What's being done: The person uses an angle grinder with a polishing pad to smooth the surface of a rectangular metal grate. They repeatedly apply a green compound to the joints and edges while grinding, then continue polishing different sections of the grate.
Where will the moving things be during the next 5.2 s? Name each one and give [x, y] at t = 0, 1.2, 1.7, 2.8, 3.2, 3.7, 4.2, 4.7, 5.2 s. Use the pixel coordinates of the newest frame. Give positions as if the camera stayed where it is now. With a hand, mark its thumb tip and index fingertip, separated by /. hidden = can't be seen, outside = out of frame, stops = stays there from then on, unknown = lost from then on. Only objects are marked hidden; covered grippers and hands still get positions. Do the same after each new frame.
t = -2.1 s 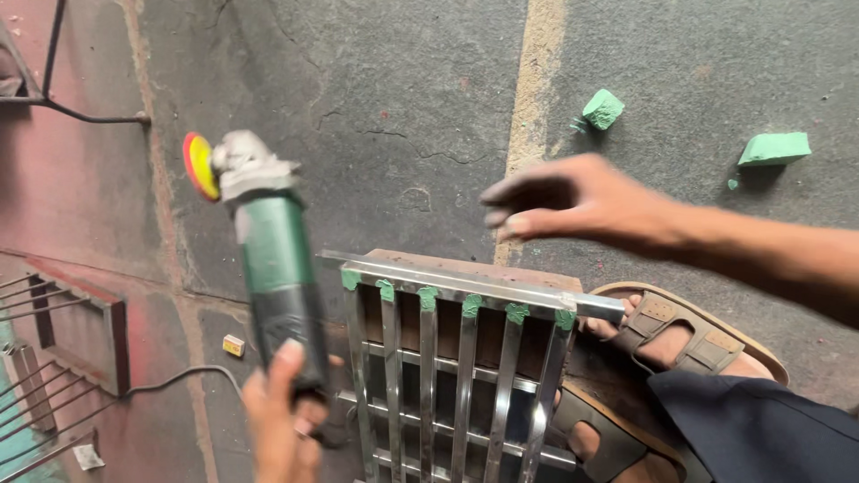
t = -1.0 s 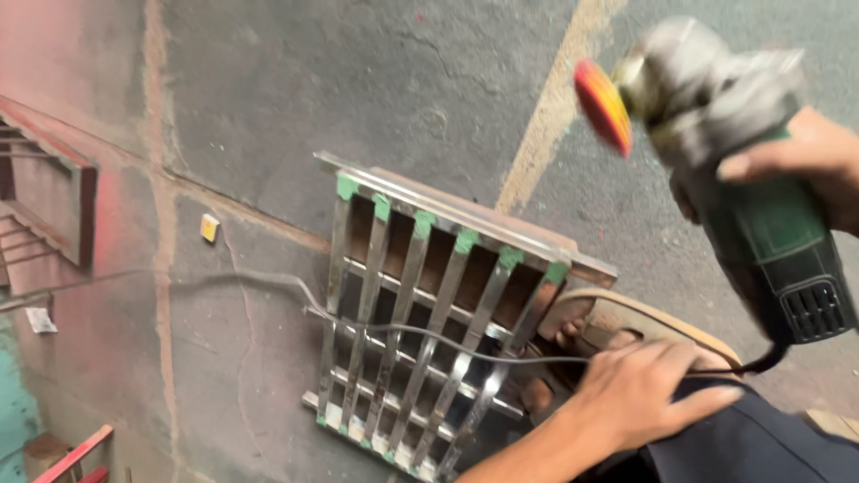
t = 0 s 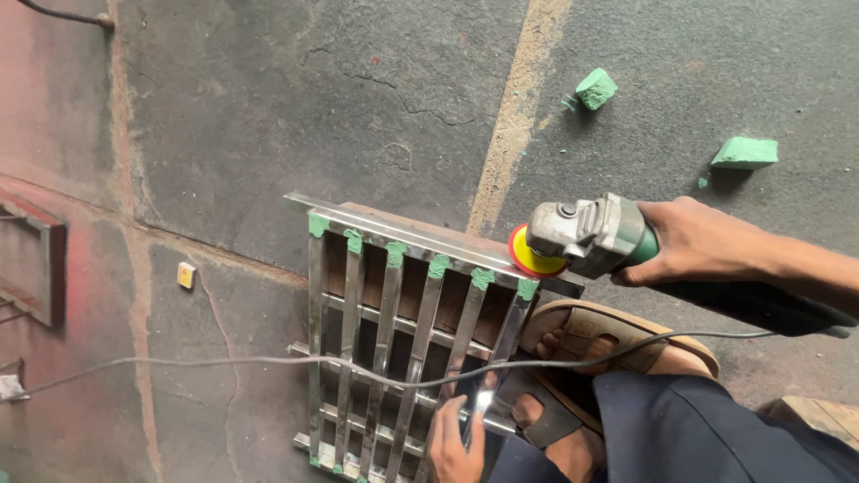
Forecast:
left hand: [480, 413]/[462, 396] [484, 417]/[470, 395] [461, 405]/[434, 386] [470, 400]/[440, 382] [468, 397]/[438, 379] [464, 369]/[456, 372] stops

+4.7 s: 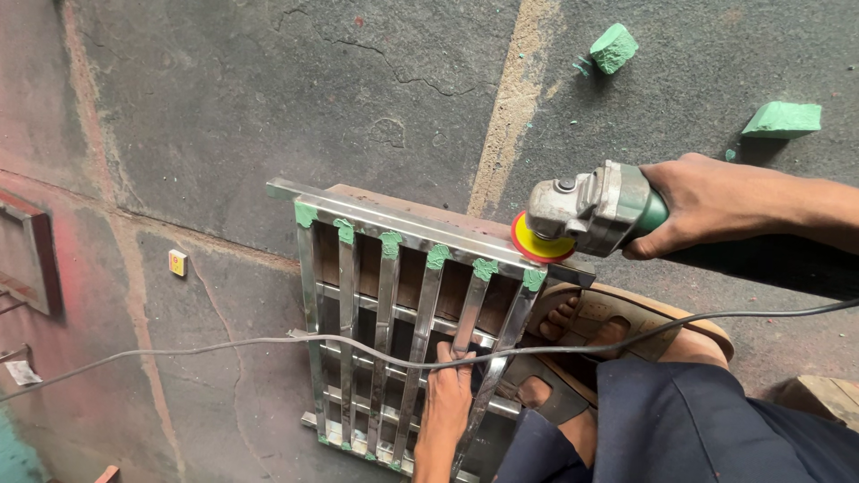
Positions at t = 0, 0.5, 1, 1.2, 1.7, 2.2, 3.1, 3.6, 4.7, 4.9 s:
green angle grinder with polishing pad: [635, 209] [630, 211] [625, 218] [625, 222] [627, 218] [626, 202] [553, 145] [672, 208] [626, 225] [624, 226]
left hand: [469, 353]/[460, 358] [467, 356]/[456, 359] [466, 354]/[453, 359] [466, 355]/[455, 361] [468, 353]/[456, 359] [467, 363]/[455, 359] [286, 269]/[313, 275] [285, 278]/[301, 284] stops
right hand: [632, 255]/[635, 202] [632, 257]/[633, 196] [632, 260]/[635, 200] [628, 267]/[625, 201] [625, 266]/[622, 191] [619, 251]/[621, 199] [532, 195]/[546, 139] [639, 260]/[641, 198] [632, 268]/[628, 203] [638, 275]/[640, 201]

